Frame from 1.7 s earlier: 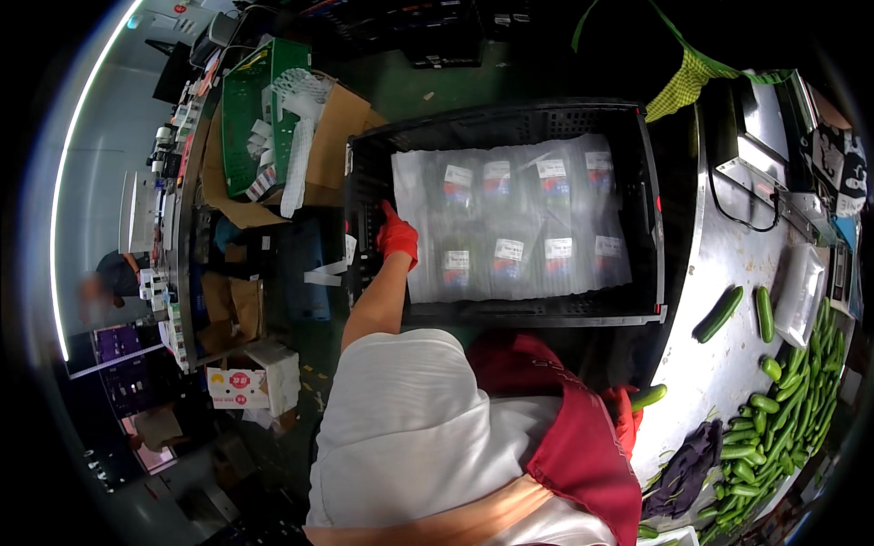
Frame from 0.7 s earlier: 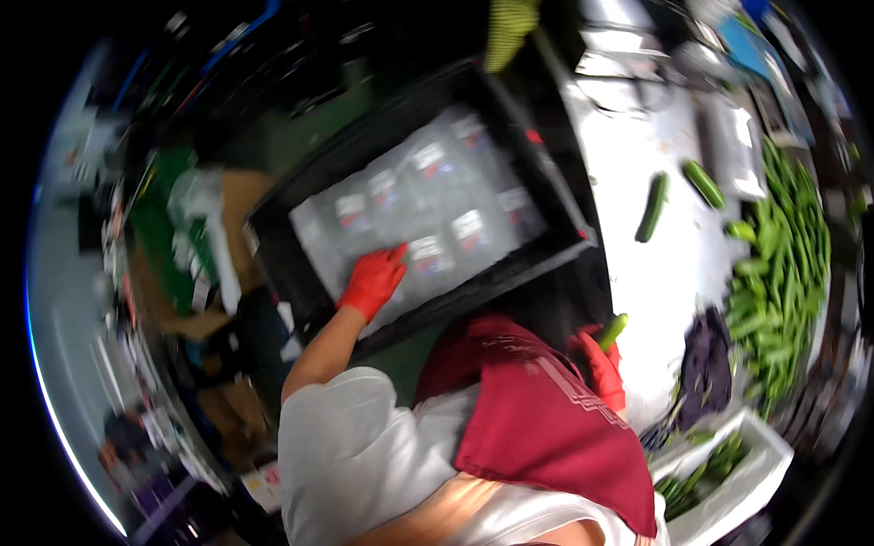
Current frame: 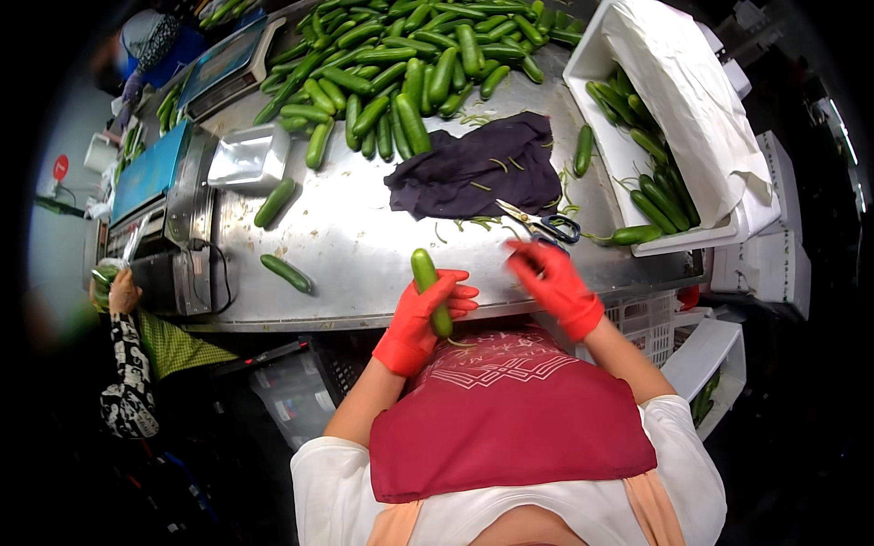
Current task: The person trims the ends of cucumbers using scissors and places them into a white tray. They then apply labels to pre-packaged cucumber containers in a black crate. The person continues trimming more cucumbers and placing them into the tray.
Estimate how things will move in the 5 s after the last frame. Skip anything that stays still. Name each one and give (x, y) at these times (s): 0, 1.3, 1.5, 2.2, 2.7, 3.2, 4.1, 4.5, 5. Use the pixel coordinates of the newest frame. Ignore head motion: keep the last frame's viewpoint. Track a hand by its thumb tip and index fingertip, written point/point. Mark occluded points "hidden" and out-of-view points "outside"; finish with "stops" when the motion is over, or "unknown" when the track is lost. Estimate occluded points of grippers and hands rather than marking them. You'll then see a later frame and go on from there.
blue-handled scissors: (541, 224) (614, 236) (606, 231) (594, 251) (593, 253) (586, 275) (583, 272) (580, 170) (569, 167)
light green cucumber: (432, 292) (552, 167) (550, 195) (532, 215) (517, 197) (526, 204) (516, 174) (508, 151) hidden
dark green cucumber: (583, 150) (581, 173) (580, 201) (561, 223) (544, 189) (552, 194) (540, 165) (540, 143) (527, 177)
left hand: (452, 277)/(465, 274) (574, 182)/(575, 172) (566, 213)/(574, 204) (546, 233)/(565, 228) (532, 189)/(553, 190) (542, 184)/(558, 195) (536, 157)/(547, 161) (527, 167)/(529, 147) (442, 35)/(420, 7)
right hand: (515, 269)/(510, 244) (603, 246)/(589, 222) (596, 241)/(582, 216) (586, 262)/(569, 242) (579, 267)/(570, 247) (587, 297)/(562, 288) (577, 290)/(561, 283) (562, 185)/(553, 167) (556, 164)/(551, 155)

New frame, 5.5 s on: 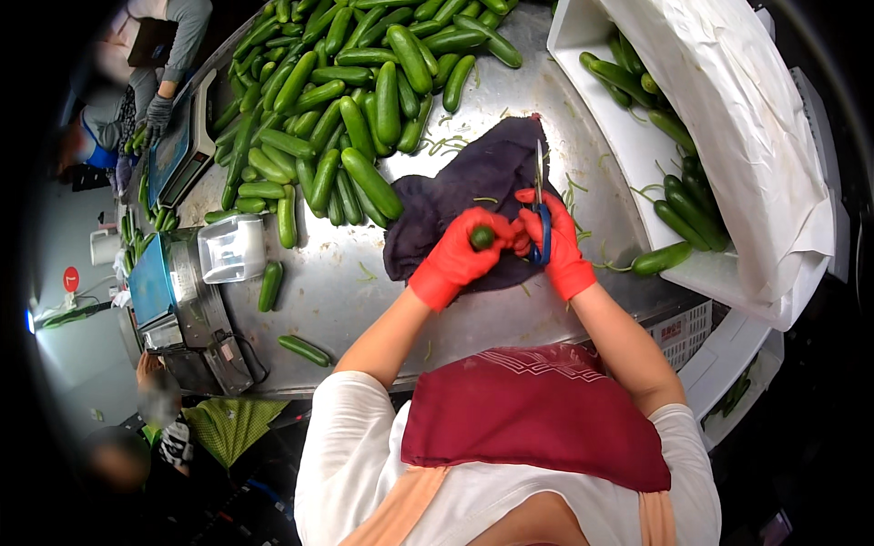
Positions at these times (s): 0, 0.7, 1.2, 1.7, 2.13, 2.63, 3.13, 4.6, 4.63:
blue-handled scissors: (539, 212) (538, 206) (547, 203) (595, 303) (635, 328) (616, 279) (592, 328) (614, 353) (618, 354)
dark green cucumber: (482, 238) (464, 278) (408, 221) hidden hidden hidden hidden hidden hidden
dark purple cloth: (464, 198) (463, 206) (485, 206) stops
pair of stemmed cucumbers: hidden hidden hidden (694, 219) (671, 217) (585, 273) (527, 265) hidden hidden
left hand: (498, 242)/(501, 229) (472, 284)/(477, 278) (358, 202)/(377, 180) (532, 97)/(549, 73) (649, 236)/(663, 189) (587, 273)/(601, 257) (518, 244)/(574, 246) (655, 264)/(653, 237) (654, 263)/(654, 237)
right hand: (522, 212)/(520, 197) (524, 206)/(520, 194) (524, 209)/(521, 193) (574, 316)/(573, 283) (611, 338)/(620, 308) (599, 287)/(599, 245) (590, 352)/(572, 330) (601, 366)/(593, 345) (604, 368)/(596, 347)

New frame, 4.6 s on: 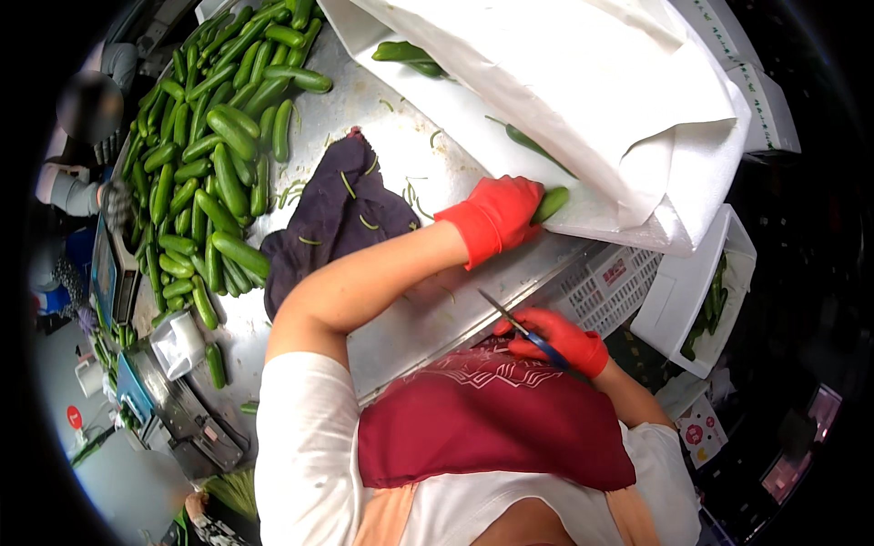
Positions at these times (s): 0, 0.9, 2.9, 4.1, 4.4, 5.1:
blue-handled scissors: (524, 330) (534, 319) (495, 317) (527, 311) (529, 296) (481, 297)
short cucumber with curly stem: (546, 206) (498, 207) (443, 267) hidden hidden hidden
long green cucumber: hidden (553, 161) (553, 161) (529, 182) (458, 220) (343, 307)
dark cucumber with curly stem: hidden hidden hidden (482, 148) (415, 226) (377, 326)
left hand: (537, 221)/(530, 193) (500, 208)/(489, 155) (431, 240)/(436, 226) (494, 201)/(495, 168) (444, 268)/(432, 236) (341, 299)/(363, 320)
right hand: (511, 349)/(498, 330) (525, 341)/(511, 320) (484, 341)/(471, 328) (513, 336)/(496, 317) (504, 302)/(499, 273) (462, 313)/(453, 280)

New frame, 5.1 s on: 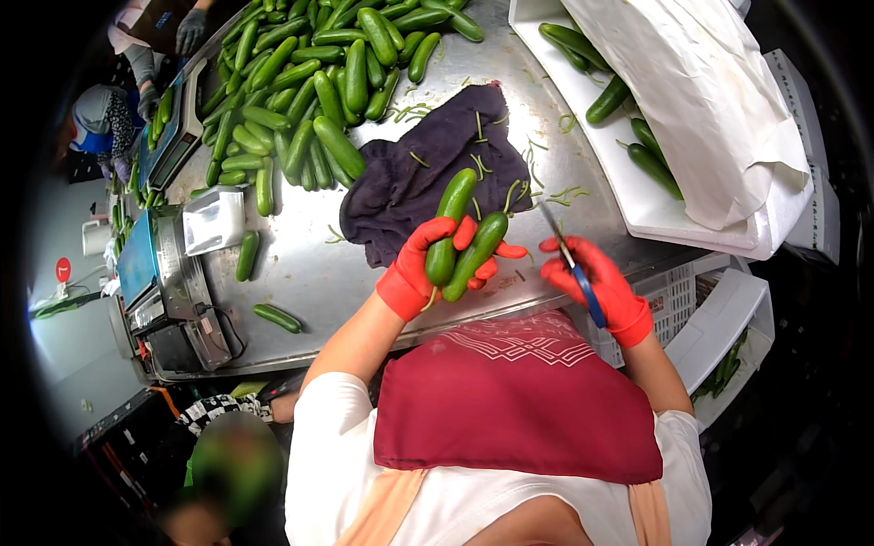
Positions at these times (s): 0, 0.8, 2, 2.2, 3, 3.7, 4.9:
blue-handled scissors: (571, 265) (539, 297) (575, 281) (576, 281) (554, 261) (565, 243) (559, 243)
long green cucumber: (449, 225) (485, 205) hidden hidden hidden hidden hidden
dark cucumber with curly stem: (475, 255) (506, 220) hidden hidden hidden hidden hidden
pair of dark green cucumbers: hidden hidden hidden (606, 117) (484, 237) (490, 255) hidden
left hand: (449, 217)/(463, 244) (494, 187)/(515, 227) (595, 78)/(584, 63) (608, 123)/(600, 94) (463, 271)/(462, 195) (495, 297)/(499, 223) (571, 74)/(547, 45)
right hand: (552, 273)/(547, 243) (531, 322)/(516, 303) (561, 292)/(550, 284) (567, 291)/(555, 283) (539, 278)/(535, 254) (542, 244)/(535, 223) (540, 248)/(535, 229)

